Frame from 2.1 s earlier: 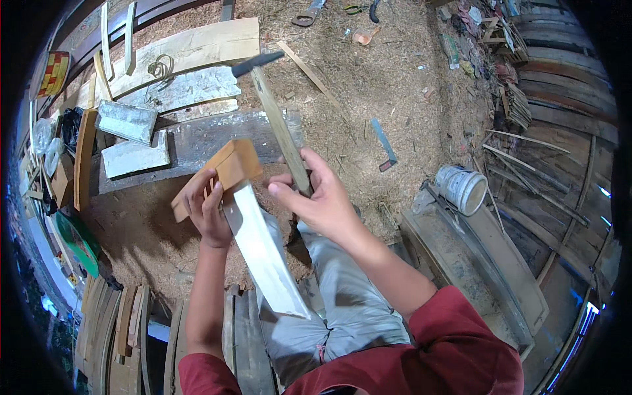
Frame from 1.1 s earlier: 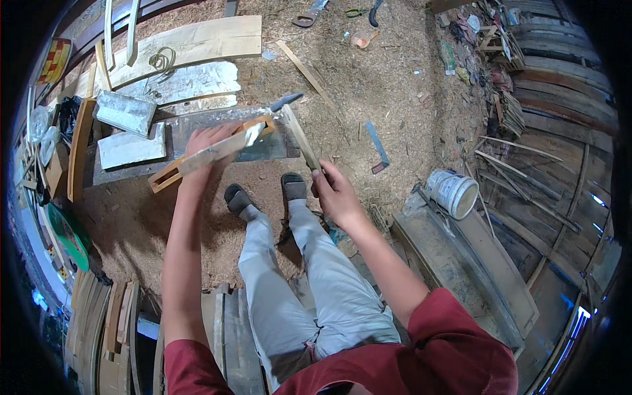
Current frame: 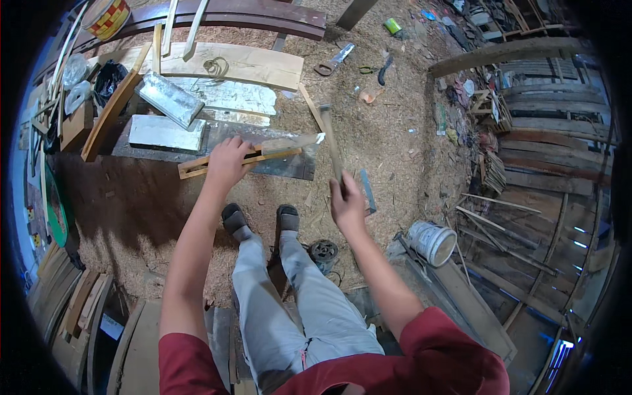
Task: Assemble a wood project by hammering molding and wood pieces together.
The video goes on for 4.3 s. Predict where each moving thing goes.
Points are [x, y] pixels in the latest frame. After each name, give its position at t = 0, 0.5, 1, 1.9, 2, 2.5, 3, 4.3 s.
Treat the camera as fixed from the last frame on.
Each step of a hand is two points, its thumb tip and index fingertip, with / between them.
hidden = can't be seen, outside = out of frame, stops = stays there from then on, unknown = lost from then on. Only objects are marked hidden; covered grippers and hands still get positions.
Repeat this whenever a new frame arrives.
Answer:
hammer with wooden handle: [333, 148] [279, 126] [283, 133] [272, 118] stops
curved orange-brown grooved wood rail: [242, 158] [218, 173] [223, 164] [215, 163] [221, 158] [226, 160] [217, 162] [227, 159]
white painted wood panel: [288, 144] [253, 150] [249, 117] [256, 139] [274, 139] [273, 151] [268, 145] [277, 153]
left hand: [252, 165]/[248, 145] [225, 175]/[219, 158] [232, 165]/[224, 150] [224, 169]/[219, 150] [232, 166]/[227, 146] [226, 170]/[222, 146] [195, 176]/[184, 156] [127, 131]/[134, 117]
right hand: [331, 180]/[335, 172] [294, 156]/[297, 140] [298, 158]/[309, 135] [268, 171]/[273, 132] [279, 167]/[284, 133] [296, 158]/[300, 135] [303, 169]/[305, 160] [166, 121]/[195, 114]

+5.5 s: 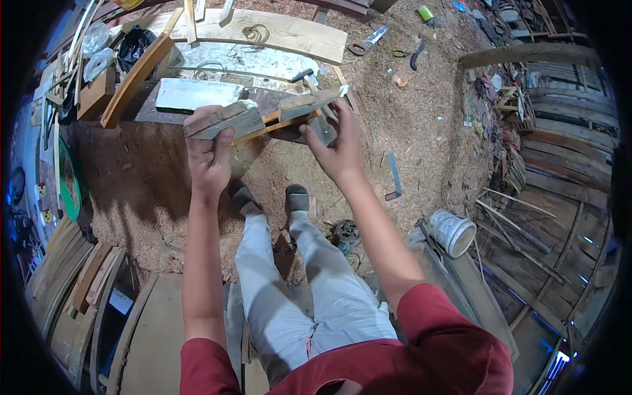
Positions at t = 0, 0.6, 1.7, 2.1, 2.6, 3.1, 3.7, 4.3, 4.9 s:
hammer with wooden handle: [313, 88] [313, 88] [313, 88] [313, 88] [337, 93] [340, 95] [365, 86] [306, 148] [292, 139]
white painted wood panel: [310, 105] [303, 107] [298, 109] [295, 115] [308, 121] [319, 135] [322, 138] [317, 121] [325, 112]
weathered gray-white wood panel: [225, 124] [234, 123] [219, 137] [215, 134] [237, 152] [262, 174] [264, 168] [253, 140] [248, 133]
left hand: [226, 130]/[213, 113] [236, 129]/[226, 112] [242, 138]/[240, 131] [234, 141]/[235, 132] [244, 139]/[250, 128] [248, 150]/[254, 139] [252, 149]/[255, 133] [251, 148]/[252, 127] [244, 139]/[249, 123]
right hand: [304, 131]/[337, 95] [304, 132]/[328, 99] [317, 130]/[324, 108] [321, 130]/[328, 111] [336, 132]/[342, 123] [335, 152]/[335, 149] [359, 149]/[357, 144] [345, 226]/[344, 184] [345, 220]/[337, 171]

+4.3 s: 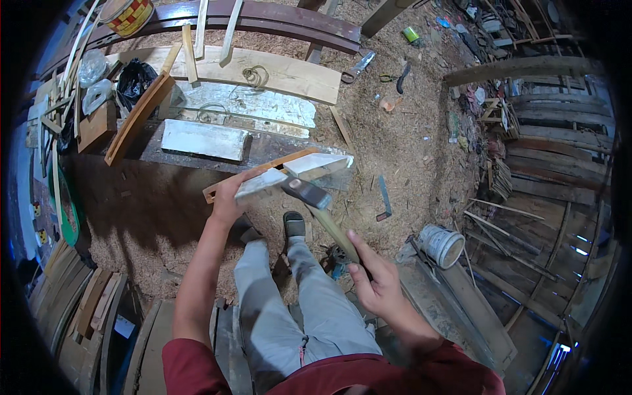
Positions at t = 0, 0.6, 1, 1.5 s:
white painted wood panel: [318, 165] [325, 157] [325, 154] [321, 149]
weathered gray-white wood panel: [261, 185] [257, 178] [264, 180] [251, 157]
left hand: [260, 191]/[259, 172] [253, 184]/[257, 170] [255, 185]/[260, 172] [251, 181]/[251, 170]

